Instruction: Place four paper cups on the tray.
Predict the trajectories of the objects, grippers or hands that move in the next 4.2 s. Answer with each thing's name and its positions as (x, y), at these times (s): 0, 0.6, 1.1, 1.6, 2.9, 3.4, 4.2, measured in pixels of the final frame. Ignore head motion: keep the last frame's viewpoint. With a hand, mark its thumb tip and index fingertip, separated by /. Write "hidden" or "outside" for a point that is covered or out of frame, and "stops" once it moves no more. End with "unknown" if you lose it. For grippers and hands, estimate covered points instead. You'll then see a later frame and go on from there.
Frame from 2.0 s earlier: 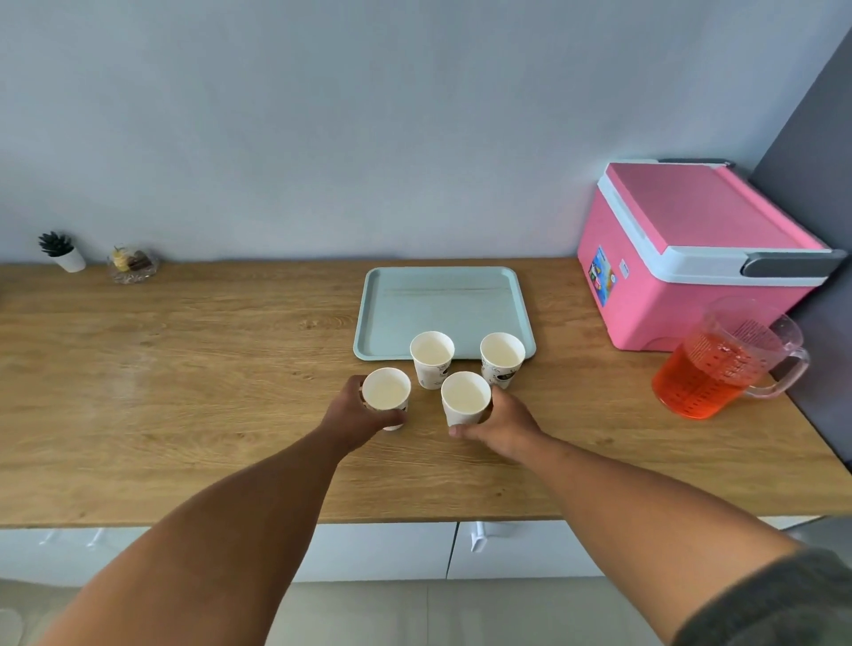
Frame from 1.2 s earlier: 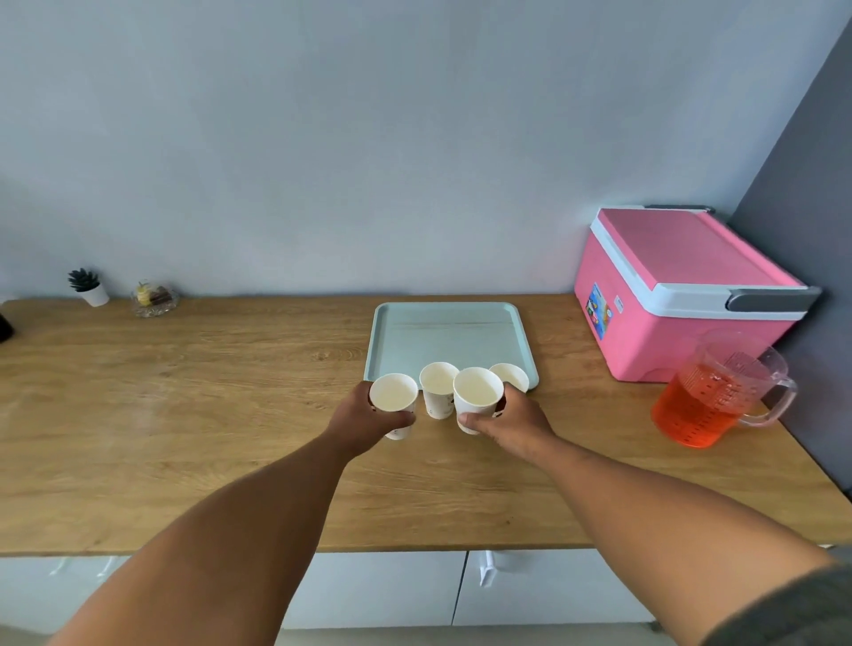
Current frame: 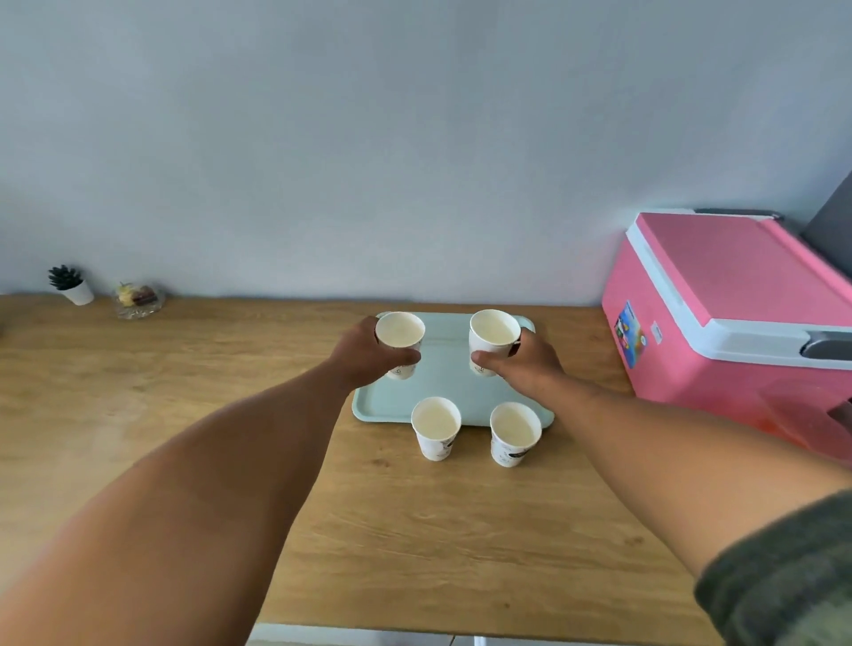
white paper cup: (401, 342) (415, 327) (428, 320) stops
white paper cup: (493, 340) (482, 324) stops
left hand: (417, 356)/(405, 335) (427, 339)/(408, 318) (441, 331)/(425, 312) (442, 329)/(422, 314) (395, 403)/(381, 387) (391, 440)/(383, 410) (456, 439)/(426, 402)
right hand: (472, 354)/(494, 341) (465, 336)/(488, 324) (469, 334)/(487, 321) (467, 337)/(486, 324) (528, 396)/(545, 381) (531, 458)/(552, 434) (487, 449)/(509, 423)

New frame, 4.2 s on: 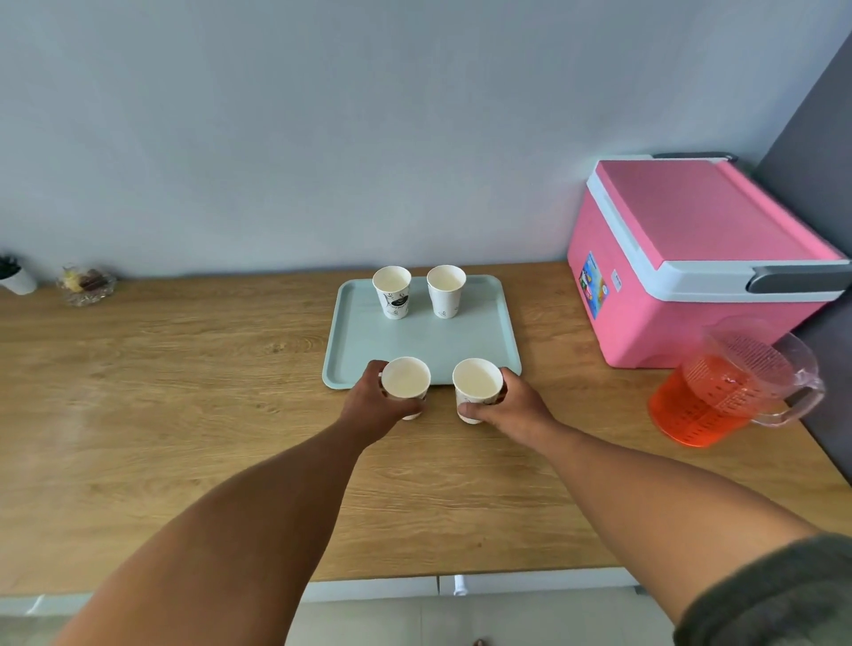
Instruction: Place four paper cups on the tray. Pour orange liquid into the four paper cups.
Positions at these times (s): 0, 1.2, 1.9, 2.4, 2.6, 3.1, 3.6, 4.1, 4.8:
white paper cup: (406, 386) (378, 330) (390, 325) stops
white paper cup: (477, 388) (454, 326) stops
left hand: (427, 404)/(396, 371) (394, 342)/(370, 318) (409, 338)/(382, 314) (406, 352)/(377, 322) (396, 358)/(364, 329) (382, 380)/(369, 367) (410, 395)/(410, 389) (486, 421)/(486, 413) (623, 419)/(617, 401)
right hand: (459, 411)/(480, 383) (434, 342)/(457, 323) (434, 340)/(452, 319) (440, 351)/(462, 325) (445, 353)/(470, 330) (460, 369)/(479, 352) (497, 405)/(516, 407) (594, 461)/(616, 459) (780, 455)/(797, 458)

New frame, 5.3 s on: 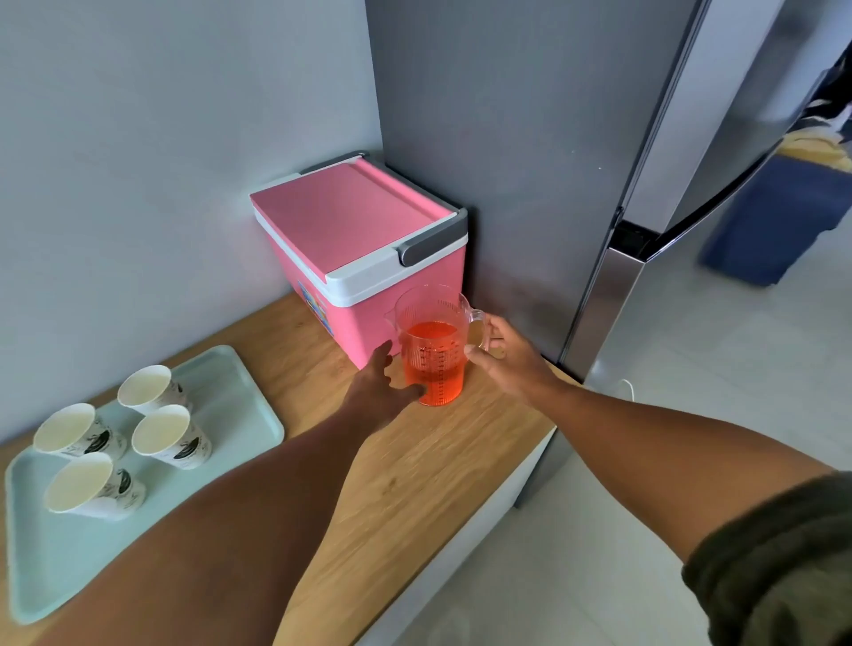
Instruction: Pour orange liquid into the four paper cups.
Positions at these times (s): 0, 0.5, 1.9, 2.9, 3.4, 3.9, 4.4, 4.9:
white paper cup: (94, 487) (94, 487) (94, 487) (92, 486) (95, 493) (120, 515) (176, 504) (209, 491)
clear plastic measuring pitcher: (434, 346) (434, 351) (320, 376) (192, 474) (194, 506) (214, 508) (256, 495) (288, 480)
left hand: (426, 389)/(389, 340) (429, 381)/(406, 339) (267, 491)/(254, 472) (108, 518)/(56, 492) (106, 519)/(78, 484) (131, 542)/(100, 505) (187, 532)/(157, 491) (219, 519)/(190, 477)
right hand: (466, 346)/(480, 316) (471, 331)/(477, 351) (354, 338)/(362, 356) (218, 430)/(223, 453) (224, 455)/(211, 495) (222, 445)/(204, 492) (212, 425)/(254, 467) (235, 412)/(273, 448)

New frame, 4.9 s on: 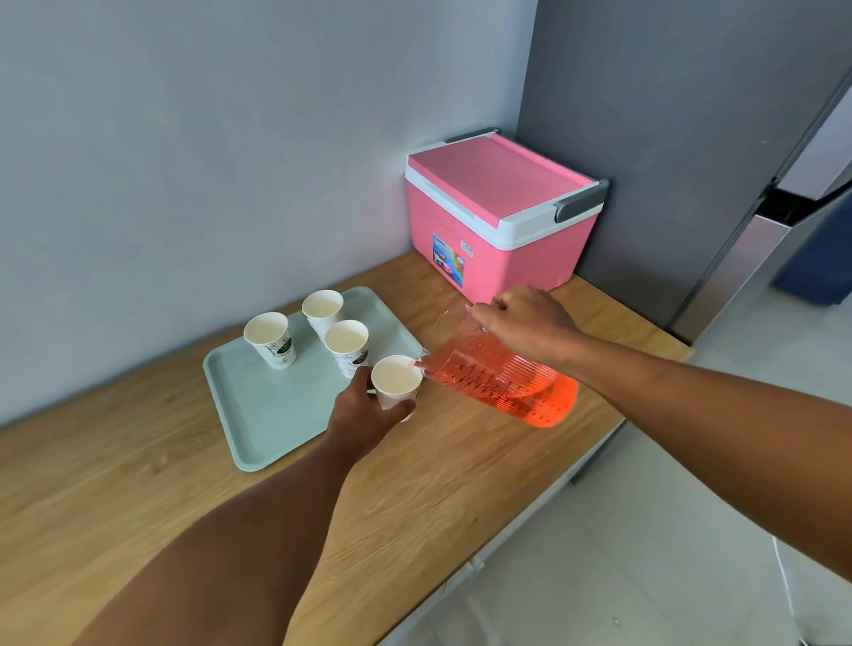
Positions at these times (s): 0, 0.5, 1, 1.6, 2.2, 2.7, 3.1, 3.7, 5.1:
white paper cup: (397, 385) (388, 389) (381, 393) (377, 390) (331, 385) (279, 379) stops
clear plastic measuring pitcher: (494, 368) (486, 375) (480, 385) (472, 394) (434, 394) (433, 373) (440, 373) (444, 376) (487, 363)
left hand: (415, 404)/(382, 372) (406, 409)/(375, 374) (401, 414)/(370, 376) (397, 410)/(365, 373) (353, 399)/(318, 373) (302, 390)/(266, 373) (306, 390)/(271, 372) (309, 395)/(267, 379) (374, 348)/(332, 342)
right hand: (472, 303)/(500, 334) (453, 308)/(482, 335) (444, 315)/(474, 341) (451, 314)/(479, 343) (459, 315)/(461, 354) (468, 316)/(455, 343) (478, 313)/(462, 347) (480, 322)/(479, 361) (523, 308)/(527, 348)

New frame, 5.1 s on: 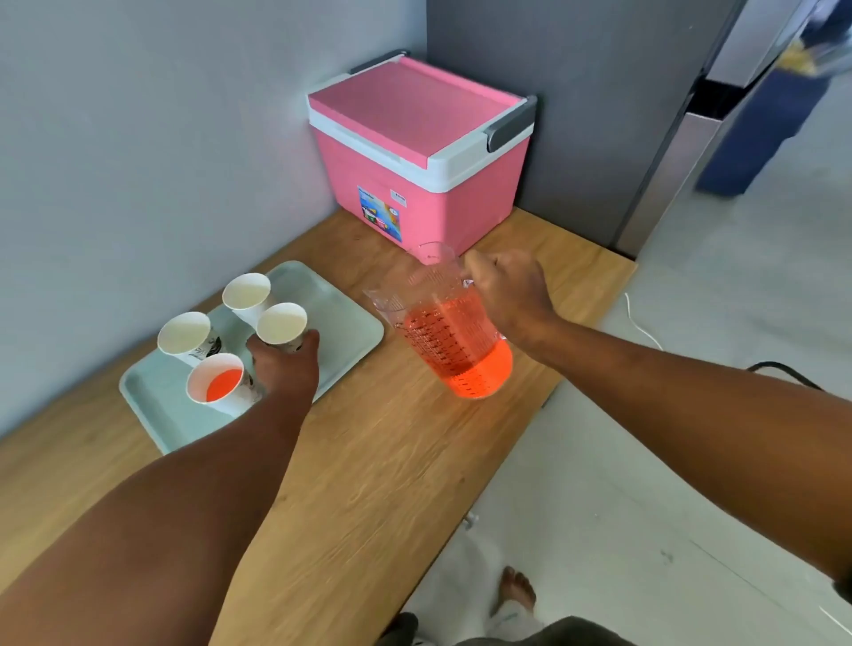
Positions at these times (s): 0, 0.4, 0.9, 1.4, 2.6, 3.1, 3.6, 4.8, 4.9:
white paper cup: (282, 329) (319, 335) (344, 333) (340, 335) (325, 328) (297, 327) (300, 327) stops
clear plastic measuring pitcher: (445, 325) (432, 326) (448, 317) (444, 300) (426, 329) (427, 327) (432, 324) (370, 362) (366, 366)
left hand: (318, 330)/(269, 332) (346, 346)/(304, 327) (371, 345)/(327, 322) (369, 345)/(323, 327) (355, 333)/(310, 320) (325, 328)/(280, 324) (328, 328)/(283, 325) (151, 437)/(131, 427) (160, 421)/(127, 407)
right hand: (472, 257)/(484, 300) (433, 251)/(460, 296) (400, 239)/(440, 267) (378, 227)/(425, 242) (428, 240)/(441, 274) (451, 254)/(457, 287) (463, 257)/(469, 293) (391, 284)/(380, 318) (391, 290)/(371, 321)

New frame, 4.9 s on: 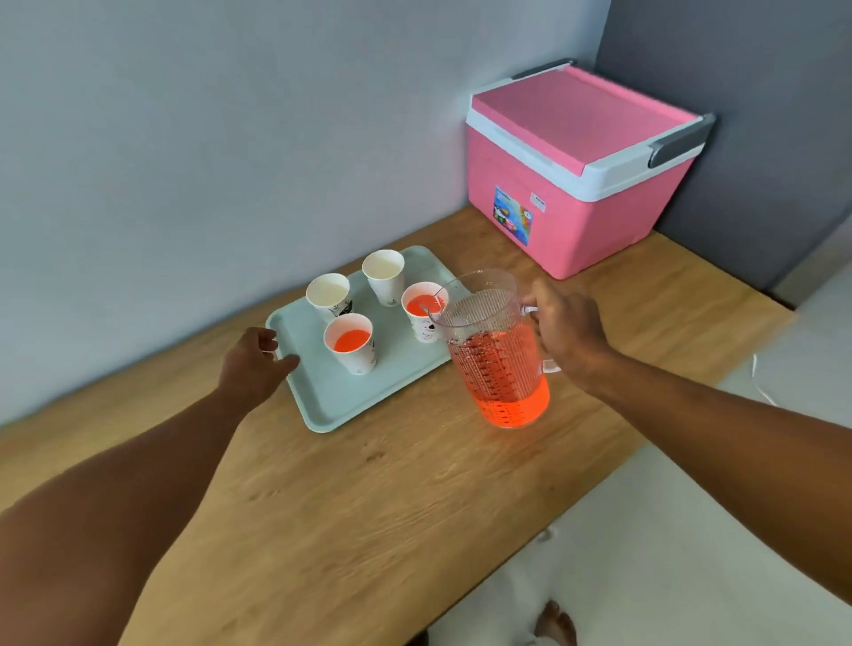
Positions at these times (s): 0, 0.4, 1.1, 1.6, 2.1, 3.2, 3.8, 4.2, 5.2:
white paper cup: (330, 296) (328, 295) (244, 308) (295, 403) (420, 408) (448, 403) (443, 405) (441, 403) (429, 399)
clear plastic measuring pitcher: (495, 350) (486, 360) (491, 369) (494, 381) (535, 419) (568, 410) (565, 418) (564, 416) (542, 419)
left hand: (297, 359)/(275, 341) (340, 327)/(310, 285) (272, 319)/(235, 288) (321, 420)/(282, 379) (442, 428)/(409, 389) (465, 432)/(435, 380) (463, 436)/(431, 383) (460, 434)/(428, 382) (451, 422)/(416, 377)
right hand: (534, 284)/(512, 309) (543, 304)/(503, 322) (538, 296)/(506, 321) (520, 286)/(501, 326) (512, 324)/(538, 361) (526, 317)/(568, 361) (519, 324)/(559, 368) (518, 327)/(557, 368) (541, 314)/(540, 340)

